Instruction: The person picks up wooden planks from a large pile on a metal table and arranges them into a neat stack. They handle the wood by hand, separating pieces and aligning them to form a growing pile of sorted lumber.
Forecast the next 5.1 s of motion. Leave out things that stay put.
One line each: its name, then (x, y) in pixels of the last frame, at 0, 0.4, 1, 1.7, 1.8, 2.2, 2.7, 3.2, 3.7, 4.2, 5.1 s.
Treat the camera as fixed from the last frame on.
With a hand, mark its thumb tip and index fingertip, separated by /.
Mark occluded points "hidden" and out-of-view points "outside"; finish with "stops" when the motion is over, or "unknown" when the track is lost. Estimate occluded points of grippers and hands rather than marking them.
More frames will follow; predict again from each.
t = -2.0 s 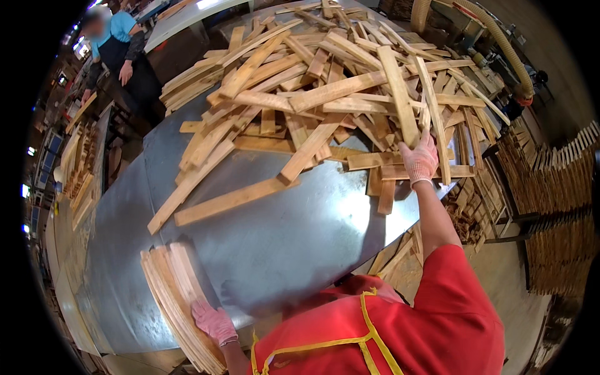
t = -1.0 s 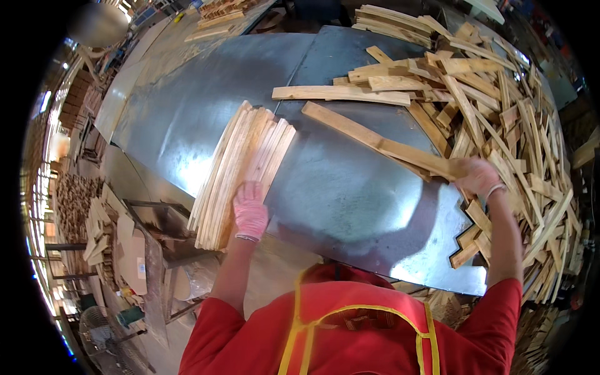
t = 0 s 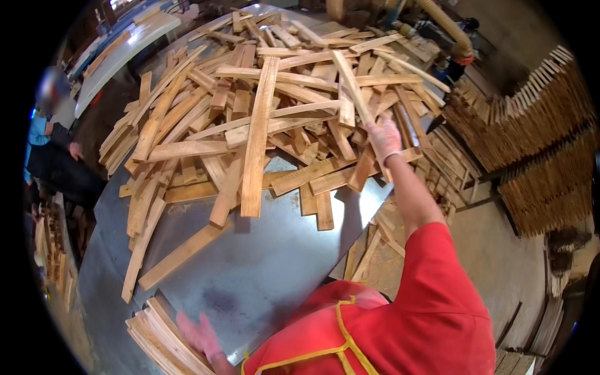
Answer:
wooden plank: (231, 186) (231, 186) (231, 186) (231, 186) (231, 186) (237, 177) (200, 332) (183, 306) (173, 328) hidden hidden
wooden plank: (359, 108) (354, 122) (245, 264) (201, 347) (207, 352) (207, 352) hidden hidden hidden hidden hidden
wooden plank: (260, 131) (261, 131) (233, 268) (194, 351) (200, 357) (200, 357) hidden hidden hidden hidden hidden
wooden plank: (183, 255) (183, 255) (183, 255) (175, 256) (180, 272) (202, 298) (212, 313) (192, 296) (185, 322) hidden hidden
wooden plank: hidden hidden hidden hidden hidden hidden (213, 155) (213, 155) (229, 84) (248, 282) (192, 319)
left hand: (201, 320)/(180, 313) (252, 194)/(259, 191) (276, 333)/(257, 327) (232, 351)/(208, 350) (240, 332)/(215, 332) (228, 312)/(211, 316) (230, 332)/(227, 321) (234, 329)/(213, 329) (226, 345)/(204, 343) (239, 318)/(235, 307) (224, 352)/(206, 351)
right hand: (364, 125)/(378, 115) (350, 135)/(353, 126) (253, 302)/(255, 288) (219, 246)/(203, 229) (225, 273)/(210, 254) (246, 190)/(242, 196) (261, 342)/(260, 342) (243, 324)/(246, 325) (244, 120)/(240, 124) (272, 337)/(268, 336) (313, 96)/(325, 79)

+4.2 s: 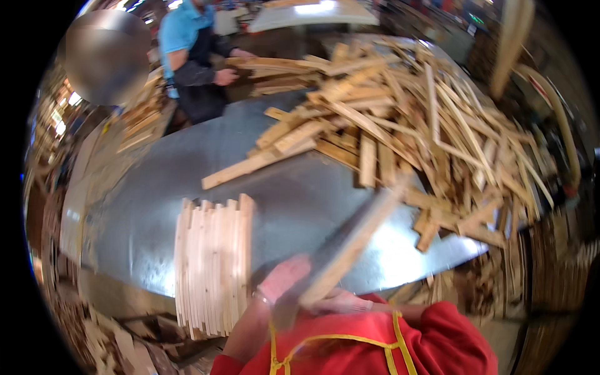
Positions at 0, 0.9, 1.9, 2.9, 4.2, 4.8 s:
wooden plank: (356, 244) (253, 244) (245, 257) hidden hidden hidden
wooden plank: hidden (466, 118) (276, 233) (267, 253) hidden hidden
wooden plank: hidden (424, 145) (424, 145) (352, 223) (275, 246) hidden
wooden plank: hidden hidden hidden (461, 212) (270, 248) (299, 252)
wooden plank: hidden hidden (491, 170) (491, 170) (492, 188) (456, 205)
left hand: (306, 271)/(307, 261) (253, 288)/(239, 277) (272, 268)/(257, 251) (341, 286)/(344, 264) (272, 271)/(258, 248) (431, 247)/(426, 237)
right hand: (318, 303)/(313, 301) (465, 150)/(477, 144) (383, 257)/(385, 238) (442, 251)/(438, 246) (488, 186)/(498, 183) (418, 254)/(418, 245)

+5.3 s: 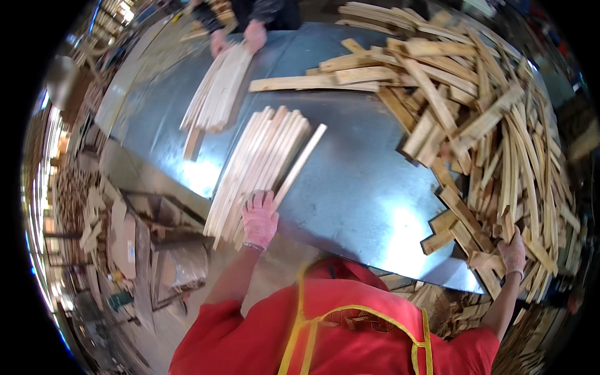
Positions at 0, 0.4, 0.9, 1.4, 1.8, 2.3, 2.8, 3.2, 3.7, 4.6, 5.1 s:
wooden plank: (295, 173) (277, 185) hidden hidden hidden hidden hidden hidden hidden hidden hidden
wooden plank: (509, 192) (402, 177) (287, 172) (293, 179) hidden hidden hidden hidden hidden hidden hidden
wooden plank: hidden hidden (500, 164) (446, 179) (300, 178) (291, 171) (305, 174) hidden hidden hidden hidden
wooden plank: hidden hidden hidden (513, 188) (513, 188) (450, 207) (453, 214) (375, 183) (288, 184) hidden hidden
bunch of wooden planks: hidden hidden hidden hidden hidden (508, 228) (517, 226) (495, 231) (301, 178) stops
wooden plank: (487, 117) (487, 117) (487, 117) (487, 117) (487, 117) (487, 117) (487, 117) (487, 117) (487, 117) (468, 149) (381, 166)
pair of wooden planks: hidden hidden hidden hidden hidden hidden hidden hidden (507, 143) (521, 146) (506, 204)
left hand: (278, 214)/(272, 193) (346, 236)/(344, 201) (272, 206)/(266, 181) (364, 219)/(360, 189) (307, 198)/(295, 184) (292, 192)/(281, 166) (409, 232)/(422, 212) (324, 237)/(330, 212) (292, 227)/(283, 206) (419, 201)/(415, 193) (339, 234)/(338, 225)
right hand: (503, 243)/(515, 225) (398, 168)/(401, 174) (484, 167)/(508, 159) (420, 195)/(444, 180) (369, 221)/(379, 204) (485, 217)/(484, 219) (507, 218)/(522, 234) (477, 233)/(482, 233) (292, 224)/(298, 211) (503, 204)/(522, 194) (459, 252)/(473, 238)

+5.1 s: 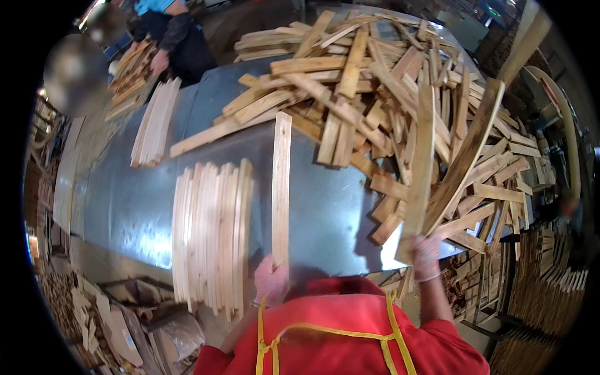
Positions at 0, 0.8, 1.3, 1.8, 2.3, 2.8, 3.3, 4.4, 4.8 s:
wooden plank: (281, 192) (238, 233) hidden hidden hidden hidden hidden hidden hidden
pair of wooden planks: (439, 169) (253, 225) (253, 225) (253, 225) hidden hidden hidden hidden hidden
wooden plank: hidden (427, 109) (420, 103) (378, 188) (314, 217) (288, 233) hidden hidden hidden
wooden plank: hidden (410, 111) (402, 103) (326, 188) (349, 195) (317, 178) (282, 231) hidden hidden
wooden plank: hidden hidden hidden hidden hidden (234, 247) (240, 241) (185, 248) (182, 235)
bundle of wooden planks: hidden hidden hidden hidden hidden hidden (264, 240) (252, 236) (258, 232)
left hand: (286, 262)/(284, 253) (281, 262)/(267, 243) (334, 247)/(328, 224) (356, 216)/(344, 200) (285, 279)/(264, 260) (230, 310)/(233, 307) (235, 301)/(245, 299) (195, 305)/(200, 280) (201, 285)/(188, 272)
right hand: (410, 233)/(421, 214) (264, 258)/(263, 246) (431, 151)/(440, 121) (399, 191)/(398, 178) (306, 229)/(315, 218) (344, 194)/(347, 168) (286, 215)/(290, 201) (259, 248)/(268, 224) (262, 252)/(273, 224)

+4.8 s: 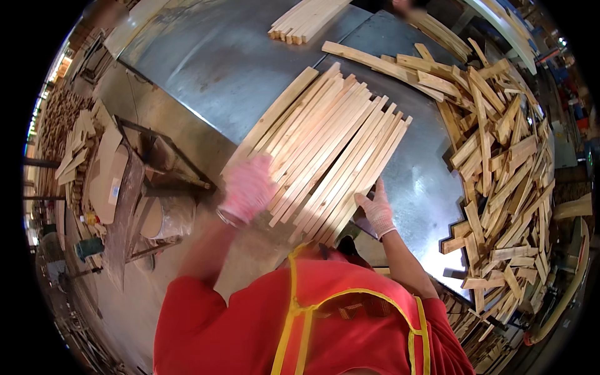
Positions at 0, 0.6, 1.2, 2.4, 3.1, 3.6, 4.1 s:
bundle of wooden planks: (354, 173) (360, 172) (408, 53) hidden hidden hidden hidden
wooden plank: hidden hidden hidden (512, 234) (430, 192) (363, 174) hidden
wooden plank: hidden hidden hidden (524, 236) (512, 236) (448, 221) (379, 160)
left hand: (280, 189)/(269, 166) (349, 184)/(331, 170) (402, 127)/(388, 87) (407, 242)/(423, 220) (398, 227)/(400, 215) (366, 218)/(363, 189) (353, 195)/(358, 169)
right hand: (355, 194)/(374, 176) (378, 178)/(386, 173) (440, 143)/(482, 114) (503, 237)/(516, 239) (488, 240)/(499, 243) (419, 238)/(425, 222) (495, 229)/(500, 230)

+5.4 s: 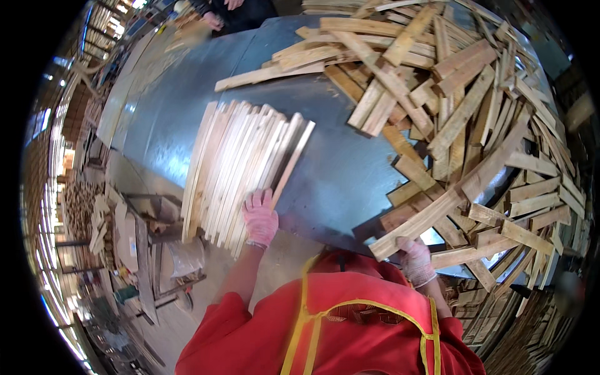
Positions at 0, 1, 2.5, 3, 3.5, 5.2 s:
wooden plank: (455, 192) (281, 183) hidden hidden hidden hidden
wooden plank: hidden (478, 181) (288, 187) (299, 182) (299, 182) hidden
pair of wooden planks: hidden hidden (510, 140) (514, 136) (521, 139) (351, 190)
left hand: (274, 211)/(269, 189) (322, 212)/(317, 181) (282, 216)/(277, 193) (361, 227)/(364, 198) (410, 206)/(413, 178) (327, 241)/(319, 219)
right hand: (407, 235)/(402, 223) (472, 173)/(491, 174) (335, 200)/(339, 183) (504, 140)/(515, 149) (498, 150)/(491, 149) (483, 135)/(485, 129)

